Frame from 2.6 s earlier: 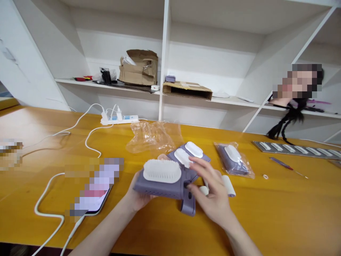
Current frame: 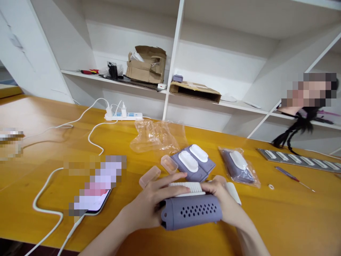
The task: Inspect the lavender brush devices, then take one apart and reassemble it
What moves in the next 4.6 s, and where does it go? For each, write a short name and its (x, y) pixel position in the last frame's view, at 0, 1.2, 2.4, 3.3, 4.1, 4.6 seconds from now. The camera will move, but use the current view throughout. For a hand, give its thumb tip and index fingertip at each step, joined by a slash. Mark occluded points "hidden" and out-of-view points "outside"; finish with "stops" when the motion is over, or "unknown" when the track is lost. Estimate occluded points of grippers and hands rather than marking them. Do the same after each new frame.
lavender brush body with white bristles: (190, 208) (184, 211) (184, 217) (182, 209) (182, 189) (184, 190)
left hand: (173, 207)/(189, 192) (168, 194)/(177, 192) (167, 199)/(172, 198) (169, 194)/(167, 202) (165, 177)/(168, 160) (167, 184)/(167, 170)
right hand: (200, 203)/(197, 209) (208, 195)/(207, 209) (206, 196)/(207, 210) (202, 204)/(202, 212) (209, 187)/(201, 171) (201, 199)/(200, 168)

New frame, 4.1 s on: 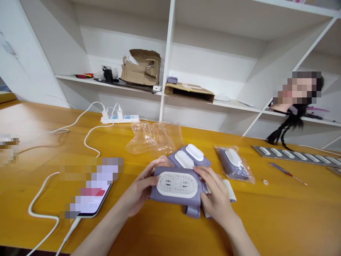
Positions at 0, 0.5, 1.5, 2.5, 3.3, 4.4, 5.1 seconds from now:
lavender brush body with white bristles: (176, 187) (178, 187) (177, 179) (177, 192) (173, 195) (173, 192) (175, 190)
left hand: (159, 176)/(163, 160) (161, 183)/(162, 169) (157, 167)/(156, 179) (168, 190)/(170, 162) (170, 192)/(170, 172) (165, 184)/(171, 169) (170, 185)/(171, 171)
right hand: (203, 184)/(194, 168) (194, 196)/(193, 165) (190, 190)/(192, 165) (200, 202)/(193, 167) (195, 203)/(187, 169) (187, 218)/(186, 169) (189, 210)/(187, 168)

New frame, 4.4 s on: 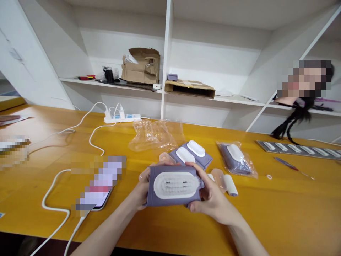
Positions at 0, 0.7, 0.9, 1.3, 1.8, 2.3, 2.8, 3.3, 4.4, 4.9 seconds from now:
lavender brush body with white bristles: (174, 186) (175, 184) (175, 185) (174, 186) (174, 185) (175, 183) (189, 165) (188, 166) (184, 169) (180, 172)
left hand: (166, 178)/(172, 165) (171, 180)/(171, 166) (170, 176)/(171, 168) (168, 178)/(170, 168) (165, 177)/(170, 167) (167, 179)/(173, 166) (141, 156)/(148, 151) (129, 184)/(132, 170) (162, 155)/(163, 151) (163, 157)/(165, 147)
right hand: (187, 210)/(187, 164) (189, 203)/(187, 163) (189, 204)/(187, 163) (188, 205)/(186, 165) (186, 203)/(185, 165) (190, 201)/(186, 164) (199, 178)/(203, 153) (197, 176)/(201, 153) (192, 181)/(199, 154) (189, 186)/(194, 156)

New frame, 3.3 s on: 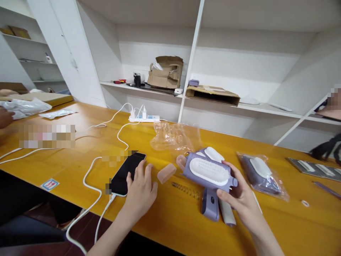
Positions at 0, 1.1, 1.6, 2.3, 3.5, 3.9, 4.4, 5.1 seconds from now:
lavender brush body with white bristles: (208, 173) (204, 175) (199, 177) (212, 168) (182, 205) (184, 204) (185, 201) (187, 201)
lavender end cap with dark opening: (210, 203) (210, 203) (210, 203) (210, 203) (218, 209) (232, 210) stops
clear plastic roller cover: (246, 193) (246, 193) (246, 193) (246, 193) (246, 193) (246, 193) (246, 193) (249, 182)
left hand: (150, 180)/(152, 168) (183, 157)/(184, 154) (184, 160)/(185, 150) (176, 152)/(179, 148) (172, 181)/(178, 179) (174, 179)/(180, 179) (177, 178)/(182, 177) (179, 178)/(183, 177)
right hand: (218, 184)/(222, 162) (213, 189)/(220, 163) (207, 193)/(214, 164) (220, 180)/(227, 159) (212, 219)/(204, 191) (226, 218)/(217, 193) (273, 202)/(274, 192) (235, 174)/(236, 170)

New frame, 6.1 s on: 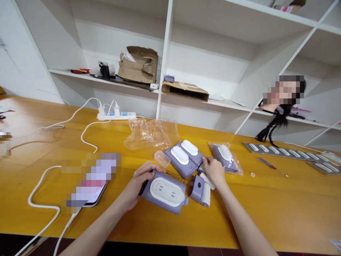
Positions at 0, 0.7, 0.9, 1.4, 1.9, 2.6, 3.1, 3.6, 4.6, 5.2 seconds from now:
lavender brush body with white bristles: (165, 192) (171, 167) (169, 166) (172, 170) (175, 172) (173, 175) (175, 175) (175, 174) (177, 180) (182, 168)
white lint roller with lavender end: (207, 180) (204, 165) stops
clear plastic roller cover: (206, 166) (216, 176) stops
left hand: (155, 174)/(161, 172) (157, 156)/(161, 153) (154, 155)/(158, 148) (152, 159)/(154, 150) (161, 162)/(160, 173) (159, 160)/(159, 170) (160, 167)/(161, 172) (160, 165)/(156, 175) (163, 164)/(156, 179) (152, 155)/(154, 145)
right hand: (204, 158)/(204, 161) (194, 167)/(189, 159) (190, 168)/(187, 166) (189, 172)/(185, 173) (193, 170)/(190, 176) (192, 174)/(190, 183) (188, 181)/(192, 192) (188, 179)/(187, 189) (189, 196)/(182, 189) (195, 168)/(190, 162)

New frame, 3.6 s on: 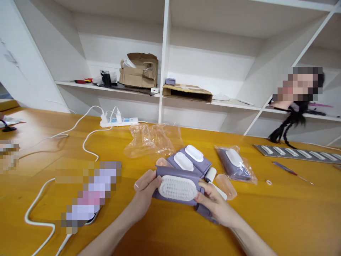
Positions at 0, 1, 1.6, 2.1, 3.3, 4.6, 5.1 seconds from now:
lavender brush body with white bristles: (177, 187) (179, 194) (185, 178) (178, 200) (176, 204) (175, 197) (183, 201)
left hand: (160, 176)/(157, 187) (163, 175)/(156, 192) (150, 166)/(153, 154) (173, 195)/(176, 178) (172, 196)/(173, 182) (164, 184)/(170, 177) (175, 197)/(179, 184)
right hand: (192, 193)/(191, 205) (194, 215)/(186, 205) (200, 179)/(194, 172) (196, 185)/(190, 180) (195, 189)/(191, 185) (202, 182)/(191, 177) (197, 198)/(192, 174)

